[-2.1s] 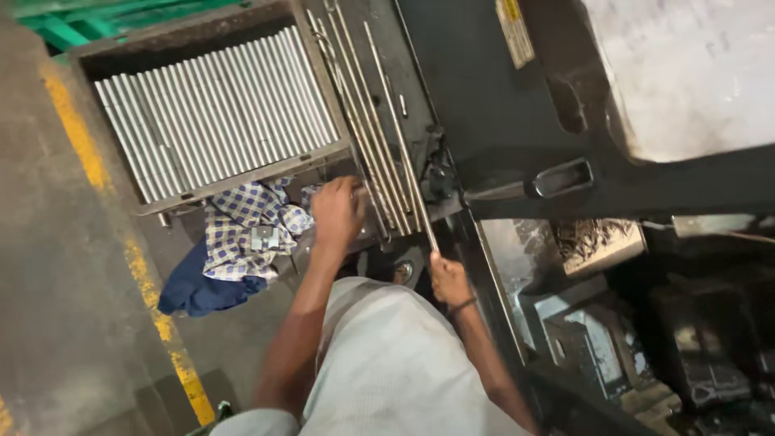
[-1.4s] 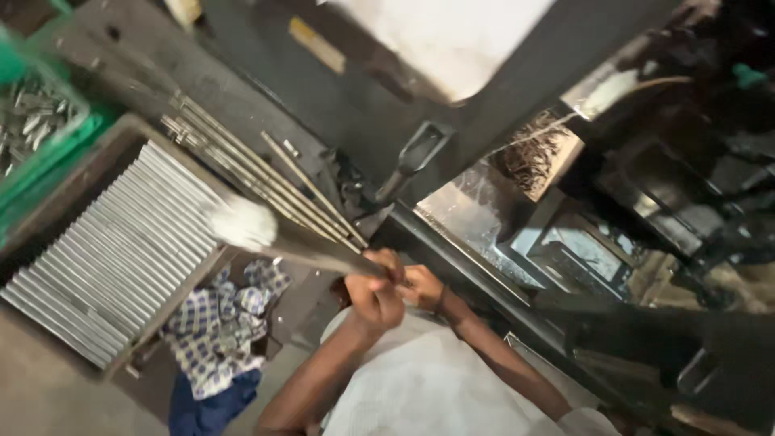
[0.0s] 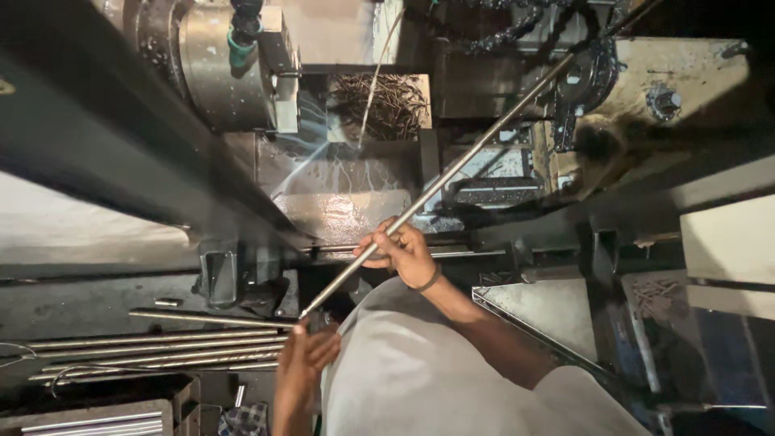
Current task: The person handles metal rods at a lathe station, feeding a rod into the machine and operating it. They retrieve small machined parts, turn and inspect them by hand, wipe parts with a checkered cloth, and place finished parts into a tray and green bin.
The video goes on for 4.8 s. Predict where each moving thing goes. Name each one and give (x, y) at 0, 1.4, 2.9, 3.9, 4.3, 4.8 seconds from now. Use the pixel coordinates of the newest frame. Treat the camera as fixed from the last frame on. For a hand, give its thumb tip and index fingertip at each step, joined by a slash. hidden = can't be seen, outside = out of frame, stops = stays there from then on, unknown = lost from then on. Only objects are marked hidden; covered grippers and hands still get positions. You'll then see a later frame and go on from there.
long steel rod: (448, 177) (415, 161) (396, 101) (390, 142) (421, 163) (478, 181)
dark sliding lathe door with handle and papers: (115, 188) (72, 205) (44, 236) (112, 237) (108, 256) (108, 256)
left hand: (300, 329)/(314, 323) (230, 266)/(188, 278) (176, 280)/(153, 289) (166, 282)/(148, 299) (245, 292)/(187, 315) (303, 305)/(277, 289)
right hand: (379, 237)/(377, 234) (410, 166)/(393, 165) (406, 95)/(391, 97) (359, 154)/(349, 153) (360, 187)/(353, 187) (387, 208)/(386, 202)

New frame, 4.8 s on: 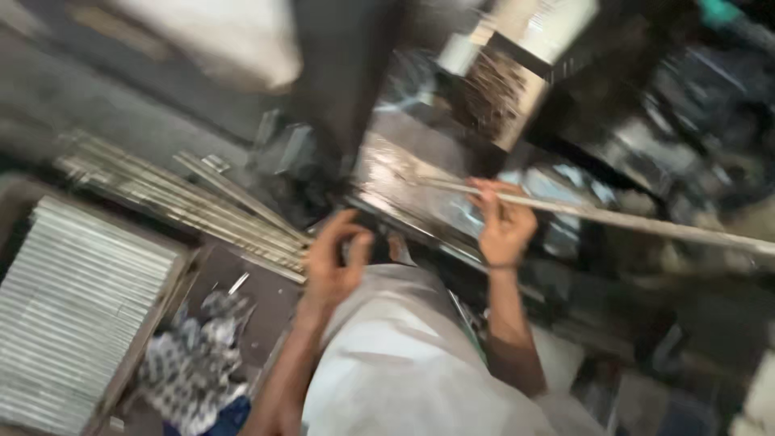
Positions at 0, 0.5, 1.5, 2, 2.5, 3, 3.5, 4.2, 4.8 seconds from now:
long steel rod: (605, 217) (480, 231) (203, 176) (203, 191) stops
left hand: (368, 236)/(353, 208) (470, 262)/(471, 217) (253, 249)/(252, 260) (269, 259)/(262, 263) (270, 247)/(269, 254) (250, 246)/(264, 258) (258, 241)/(262, 251) (272, 241)/(250, 248) (271, 246)/(253, 249)
right hand: (487, 192)/(489, 186) (444, 213)/(444, 202) (313, 219)/(333, 229) (284, 219)/(275, 208) (294, 258)/(295, 254) (300, 278)/(304, 264) (299, 271)/(301, 269) (300, 253)/(294, 244) (292, 258)/(292, 253)

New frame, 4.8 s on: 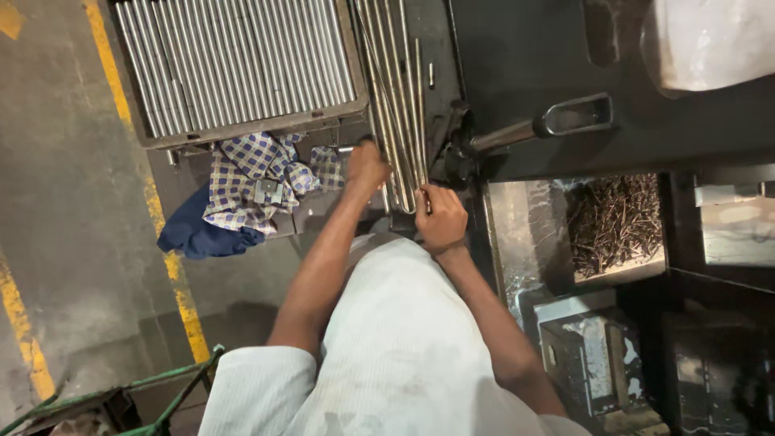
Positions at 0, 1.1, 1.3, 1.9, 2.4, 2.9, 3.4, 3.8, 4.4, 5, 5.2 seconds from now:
long steel rod: (381, 94) (387, 104) (414, 93) (566, 302) (646, 333) (697, 344) (728, 339) (728, 340) (725, 324) (729, 267) (731, 253)
left hand: (386, 166)/(373, 155) (413, 155)/(412, 161) (446, 200)/(439, 195) (506, 262)/(521, 268) (628, 296)/(628, 312) (719, 327)/(703, 343) (754, 317)/(732, 341) (753, 312)/(733, 334) (678, 320)/(668, 319) (585, 104)/(566, 96) (584, 90)/(553, 101)
right hand: (419, 191)/(422, 188) (449, 214)/(420, 208) (434, 224)/(419, 234) (710, 394)/(693, 368) (703, 410)/(712, 396) (718, 423)/(720, 412) (733, 421)/(731, 412) (732, 415)/(730, 408) (739, 362)/(736, 360) (734, 250)/(732, 245) (732, 227)/(731, 221)

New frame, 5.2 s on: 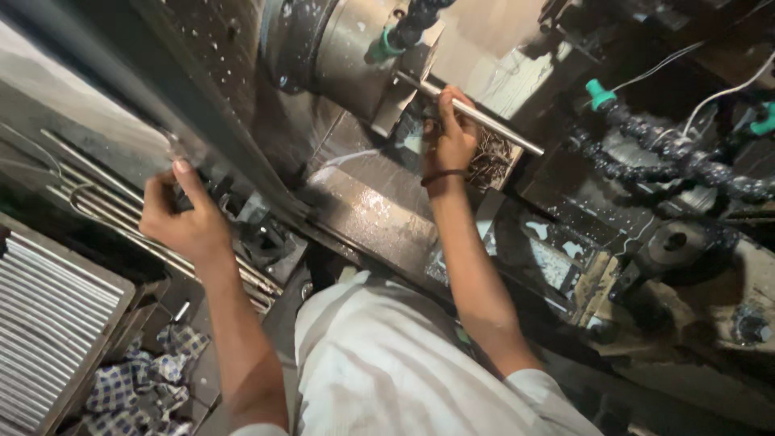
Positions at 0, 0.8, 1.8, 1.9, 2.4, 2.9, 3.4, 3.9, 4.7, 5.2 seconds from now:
long steel rod: (470, 113) (462, 110) (427, 93) (419, 87) (406, 82) (407, 84) (386, 99) stops
dark sliding lathe door with handle and papers: (127, 91) (127, 91) (127, 91) (127, 91) (127, 91) (127, 91) (127, 91) (127, 91) (127, 91) (134, 148)
left hand: (178, 159)/(184, 178) (183, 163)/(189, 182) (182, 157)/(190, 180) (185, 158)/(191, 182) (188, 160)/(192, 180) (185, 160)/(194, 176) (180, 179)/(183, 181) (165, 169)/(151, 164) (161, 149)/(96, 147) (182, 192)/(102, 165)
right hand: (448, 96)/(448, 90) (528, 134)/(526, 133) (453, 99)/(461, 85) (440, 92)/(445, 83) (434, 84)/(439, 77) (438, 86)/(444, 78) (447, 117)/(454, 110) outside (507, 430)/(531, 430) (526, 365)/(525, 371)

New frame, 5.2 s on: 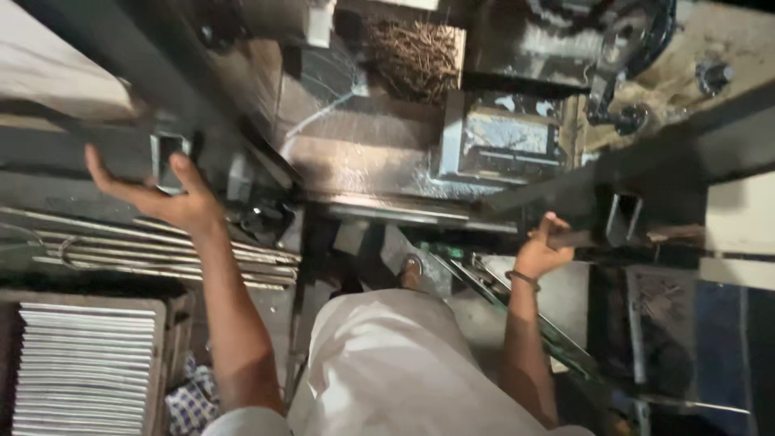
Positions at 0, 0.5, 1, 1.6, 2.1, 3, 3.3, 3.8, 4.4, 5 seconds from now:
dark sliding lathe door with handle and papers: (115, 91) (60, 65) (67, 63) (67, 63) (67, 63) (67, 63) (67, 63) (49, 95) (197, 101) (401, 128)
left hand: (175, 154)/(90, 156) (177, 161)/(119, 146) (180, 156)/(144, 146) (179, 148)/(139, 137) (180, 149)/(153, 138) (177, 147)/(170, 144) (180, 147)/(172, 146) (190, 155)/(183, 153) (344, 190)/(327, 182) (503, 220)/(492, 219)
right hand: (548, 214)/(549, 220) (532, 228)/(532, 243) (404, 215)/(405, 218) outside outside outside outside outside (501, 295)/(500, 289) (738, 361)/(766, 350)

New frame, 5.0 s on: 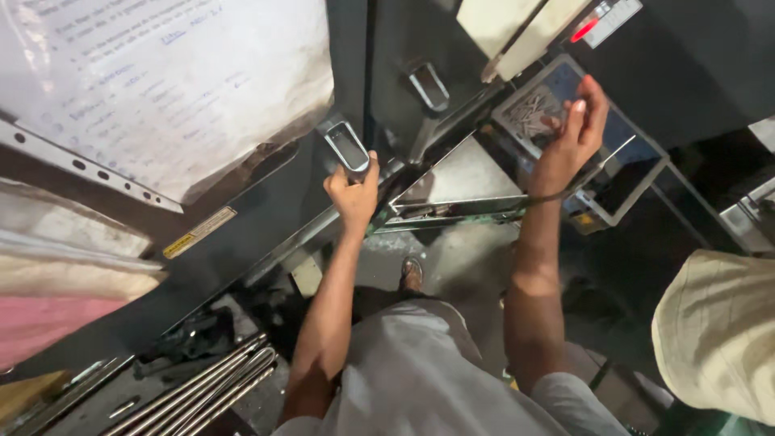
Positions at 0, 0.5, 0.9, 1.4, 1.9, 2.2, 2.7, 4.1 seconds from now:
dark sliding lathe door with handle and papers: (212, 157) (277, 145) (377, 126) stops
left hand: (372, 156)/(366, 163) (367, 147)/(365, 161) (362, 167)/(361, 186) (341, 180)/(326, 192) (358, 178)/(350, 198) (359, 181)/(349, 198) (359, 180)/(349, 197) (352, 182)/(341, 193)
right hand: (579, 105)/(585, 84) (554, 94)/(566, 66) (461, 215)/(466, 185) (454, 223)/(462, 185) (451, 226)/(459, 187) stops

